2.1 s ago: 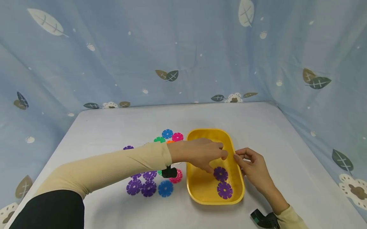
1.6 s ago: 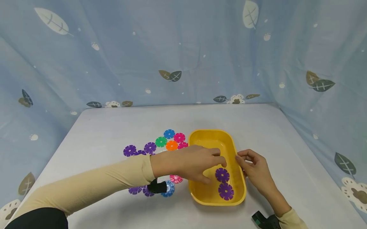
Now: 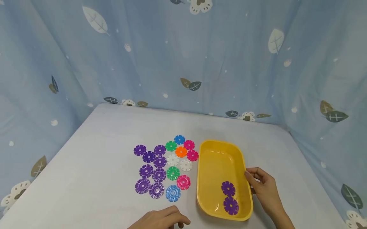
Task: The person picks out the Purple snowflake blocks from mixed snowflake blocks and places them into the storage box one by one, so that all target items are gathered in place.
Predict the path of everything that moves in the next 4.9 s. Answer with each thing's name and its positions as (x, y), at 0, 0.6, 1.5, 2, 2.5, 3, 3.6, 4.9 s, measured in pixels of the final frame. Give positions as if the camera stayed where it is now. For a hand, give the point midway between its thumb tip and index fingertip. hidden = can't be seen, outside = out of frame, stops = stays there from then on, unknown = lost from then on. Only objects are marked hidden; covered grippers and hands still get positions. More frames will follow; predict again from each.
purple snowflake block: (140, 150) (140, 150) (140, 150) (140, 150) (140, 151) (139, 151) (137, 153) (131, 160)

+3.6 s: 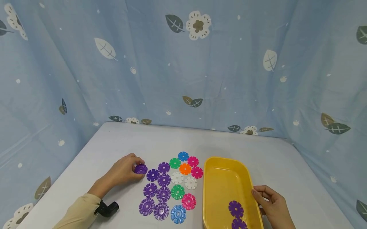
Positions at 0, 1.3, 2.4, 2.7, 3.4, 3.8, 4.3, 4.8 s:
purple snowflake block: (140, 169) (135, 177) (143, 197) (146, 203) (161, 210) (168, 214) (183, 221) (198, 223)
left hand: (141, 172) (136, 180) (145, 201) (149, 207) (164, 217) (173, 221) (187, 228) outside

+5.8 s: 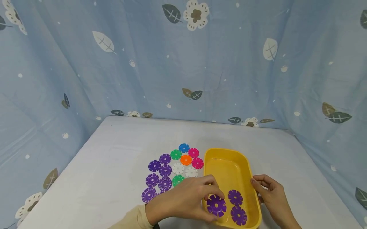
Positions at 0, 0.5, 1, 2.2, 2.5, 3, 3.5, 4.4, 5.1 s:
purple snowflake block: (216, 205) (224, 200) (228, 197) (231, 185) (231, 183) (232, 180) (232, 179) (232, 180) (234, 182)
left hand: (221, 212) (228, 206) (232, 204) (235, 191) (235, 189) stops

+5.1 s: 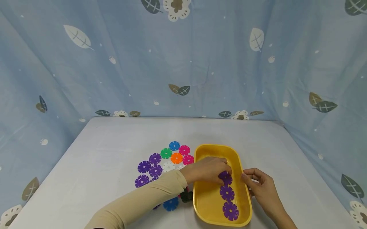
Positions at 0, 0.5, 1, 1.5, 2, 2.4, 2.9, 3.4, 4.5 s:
left hand: (228, 183) (228, 183) (229, 181) (228, 183) (225, 190) (223, 200) (217, 211) (212, 222) outside

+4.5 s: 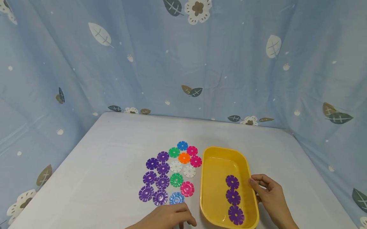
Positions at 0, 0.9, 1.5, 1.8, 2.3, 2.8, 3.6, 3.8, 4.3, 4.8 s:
left hand: outside (165, 225) (153, 209) (148, 201) (148, 196) (148, 195) (149, 197) (149, 199) (149, 200) (149, 203)

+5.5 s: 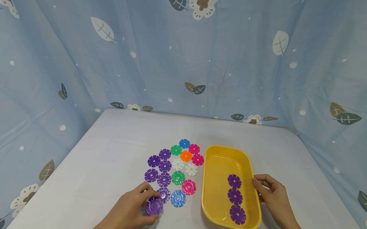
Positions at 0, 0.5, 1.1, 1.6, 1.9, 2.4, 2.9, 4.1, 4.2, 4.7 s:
purple snowflake block: (154, 206) (163, 212) (174, 212) (182, 214) (189, 214) (195, 210) (202, 206) (216, 190) (217, 188) (224, 184)
left hand: (159, 212) (168, 217) (179, 217) (187, 219) (196, 220) (200, 216) (207, 211) (220, 194) (221, 193) (228, 188)

